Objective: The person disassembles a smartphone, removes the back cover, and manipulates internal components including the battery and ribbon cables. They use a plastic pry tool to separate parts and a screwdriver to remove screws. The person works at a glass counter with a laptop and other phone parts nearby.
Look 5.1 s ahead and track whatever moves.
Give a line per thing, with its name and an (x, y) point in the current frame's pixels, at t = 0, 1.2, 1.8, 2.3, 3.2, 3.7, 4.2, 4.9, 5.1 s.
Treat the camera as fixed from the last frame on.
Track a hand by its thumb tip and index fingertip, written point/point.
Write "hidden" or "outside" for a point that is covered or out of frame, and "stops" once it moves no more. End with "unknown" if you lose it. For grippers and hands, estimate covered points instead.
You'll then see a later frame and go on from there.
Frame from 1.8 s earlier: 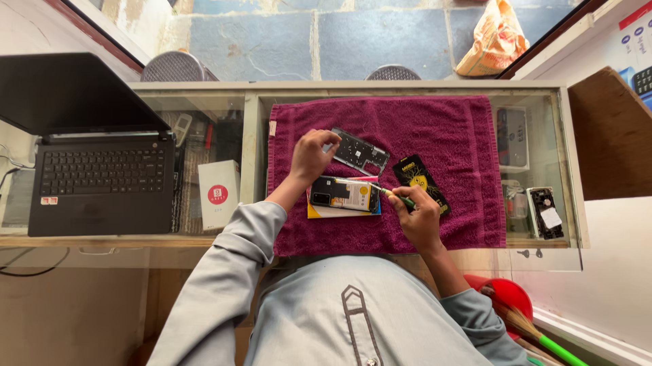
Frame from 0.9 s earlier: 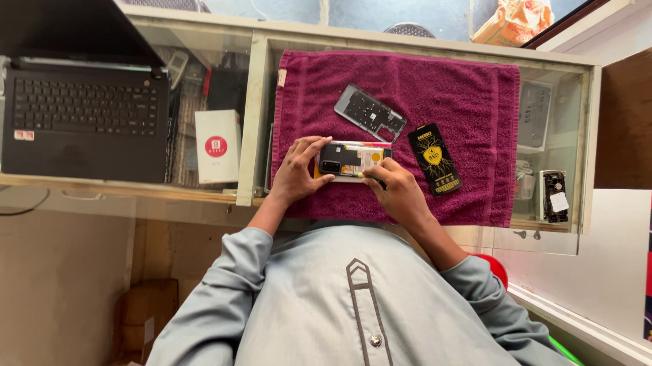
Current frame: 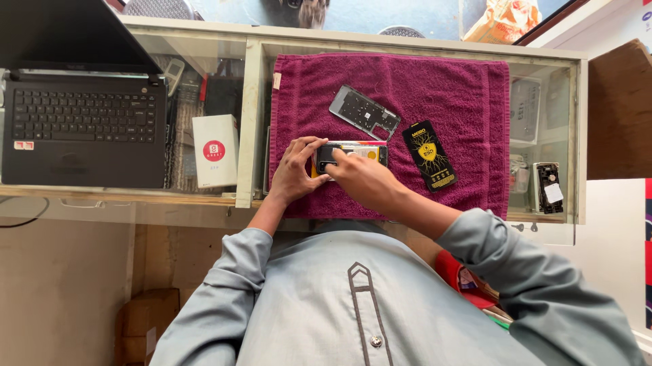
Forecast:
green-handled screwdriver: (334, 163) hidden hidden hidden hidden (400, 157) (441, 168) (440, 163) (437, 162)
black smartphone with damaged display: hidden hidden (310, 62) (310, 62) (310, 62) (310, 62) (310, 62) (310, 62) (299, 54)
left hand: (329, 178)/(325, 139) (330, 180)/(326, 141) (330, 181)/(326, 142) (331, 182)/(323, 142) (344, 181)/(340, 173) (346, 176)/(341, 169) (369, 120)/(365, 117) (305, 108)/(312, 108) (289, 97)/(299, 103)
right hand: (345, 179)/(339, 174) (334, 175)/(328, 163) (333, 175)/(341, 173) (332, 178)/(339, 171) (349, 177)/(345, 171) (389, 161)/(394, 155) (435, 163)/(437, 159) (437, 164)/(442, 155) (434, 165)/(441, 156)

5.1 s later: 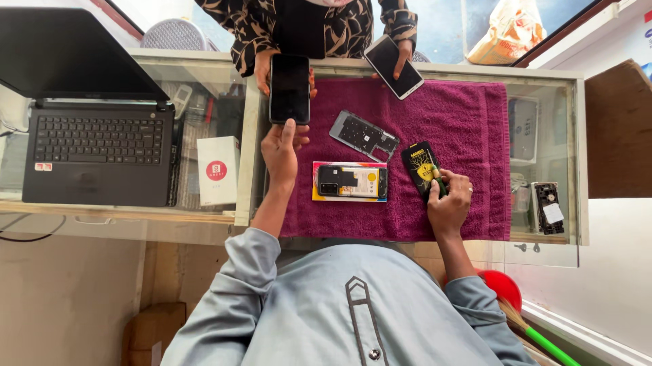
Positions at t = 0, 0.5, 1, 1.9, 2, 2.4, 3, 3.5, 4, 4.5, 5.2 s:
opened smartphone with exposed battery: (351, 182) (351, 182) (351, 182) (350, 180) (351, 180) (352, 187) (352, 176) (360, 194) (361, 203) (362, 204) (362, 209)
black smartphone with damaged display: (289, 89) (288, 91) (262, 127) (258, 199) (260, 195) stops
left hand: (290, 120)/(300, 125) (283, 123)/(294, 129) (253, 161)/(254, 168) (249, 165)/(250, 170) (251, 160)/(249, 166) (265, 172)/(250, 164) (317, 157)/(359, 147) (327, 158)/(374, 167) (336, 163)/(376, 176) (340, 166)/(375, 179) (328, 163)/(383, 185)
right hand: (436, 183)/(442, 174) (438, 183)/(448, 172) (412, 183)/(418, 172) (361, 202)/(365, 163) (361, 202)/(367, 163) (361, 213)/(369, 171) (345, 202)/(371, 166) (366, 181)/(368, 163) (357, 186)/(362, 179) (358, 197)/(365, 187) (363, 184)/(361, 174)

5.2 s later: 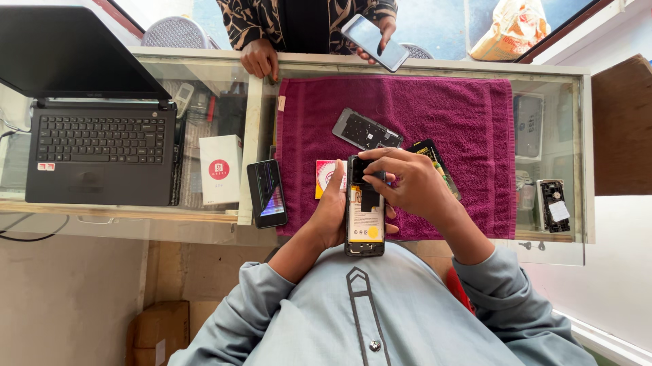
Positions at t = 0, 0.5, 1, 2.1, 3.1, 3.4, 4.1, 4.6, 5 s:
opened smartphone with exposed battery: (366, 205) (365, 205) (366, 209) (366, 205) (364, 211) (363, 218) (363, 225) stops
left hand: (332, 160)/(387, 182) (342, 165)/(381, 186) (345, 172)/(379, 192) (343, 171)/(383, 192) (336, 162)/(398, 183) (341, 161)/(401, 192) (357, 164)/(403, 208) stops
right hand: (367, 180)/(365, 170) (363, 188)/(365, 180) (364, 192)/(365, 185) (366, 182)/(371, 179) (388, 171)/(390, 162) (386, 181)/(385, 172) (397, 197)/(385, 186) (394, 200)/(386, 192) (400, 201)/(383, 189)

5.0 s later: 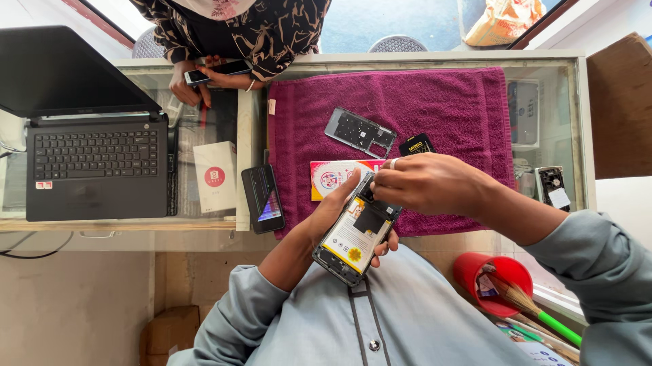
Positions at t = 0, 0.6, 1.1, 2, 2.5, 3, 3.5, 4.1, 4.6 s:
left hand: (351, 166)/(399, 204) (347, 166)/(395, 205) (341, 166)/(390, 214) (338, 162)/(395, 207) (351, 173)/(392, 215) (352, 172)/(387, 220) (352, 173)/(393, 212) (349, 174)/(390, 217) (356, 189)/(385, 218)
right hand: (396, 201)/(378, 189) (389, 209)/(380, 197) (385, 207)/(380, 200) (377, 205)/(365, 191) (380, 218)/(373, 210) (378, 221)/(383, 210) (379, 223)/(383, 214) (374, 204)/(383, 202) (376, 208)/(384, 203)

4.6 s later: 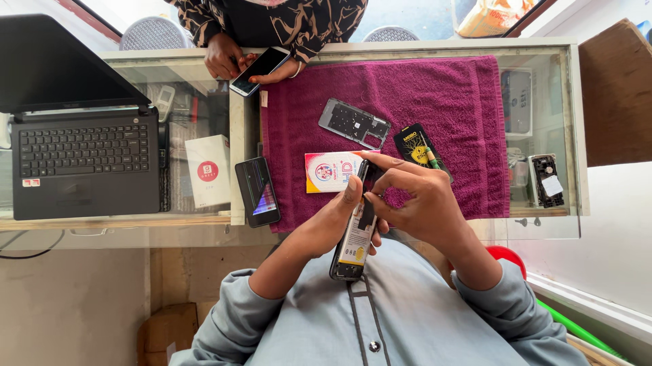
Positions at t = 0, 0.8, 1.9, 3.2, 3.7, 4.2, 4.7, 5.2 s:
opened smartphone with exposed battery: (357, 222) (360, 220) (353, 201) (354, 168) (341, 165) stops
left hand: (349, 180)/(380, 209) (343, 179)/(377, 215) (330, 148)/(391, 164) (359, 161)/(360, 153) (354, 157)/(347, 155) (357, 161)/(349, 157) (360, 162)/(347, 158) (365, 164)/(347, 158)
right hand: (370, 198)/(379, 193) (368, 197)/(379, 194) (410, 194)/(415, 185) (383, 159)/(376, 148) (367, 193)/(361, 190) (368, 198)/(364, 194) (370, 203)/(365, 195) (370, 204)/(366, 196)

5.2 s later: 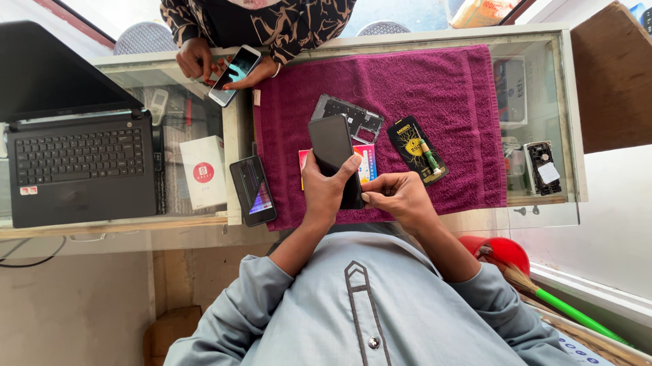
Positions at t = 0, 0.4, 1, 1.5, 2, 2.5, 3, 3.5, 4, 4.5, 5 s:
opened smartphone with exposed battery: (336, 162) (340, 163) (342, 164) (343, 164) (342, 163) (343, 162) (347, 169) (348, 171) (347, 177) (342, 176) (348, 172)
left hand: (358, 156)/(340, 151) (358, 156)/(344, 151) (351, 152)/(348, 149) (355, 151)/(350, 151) (350, 151)/(346, 150) (354, 150)/(348, 150) (357, 156)/(352, 152) (358, 161)/(356, 155) (357, 166)/(353, 158) (369, 166)/(343, 154) (371, 172)/(349, 147)
right hand: (366, 197)/(361, 189) (364, 184)/(362, 179) (366, 171)/(361, 160) (369, 168)/(363, 163) (364, 162)/(360, 161) (365, 165)/(361, 160) (367, 157)/(364, 150) (366, 147)/(362, 131) (368, 144)/(362, 131) (367, 141)/(360, 134) (375, 142)/(372, 141)

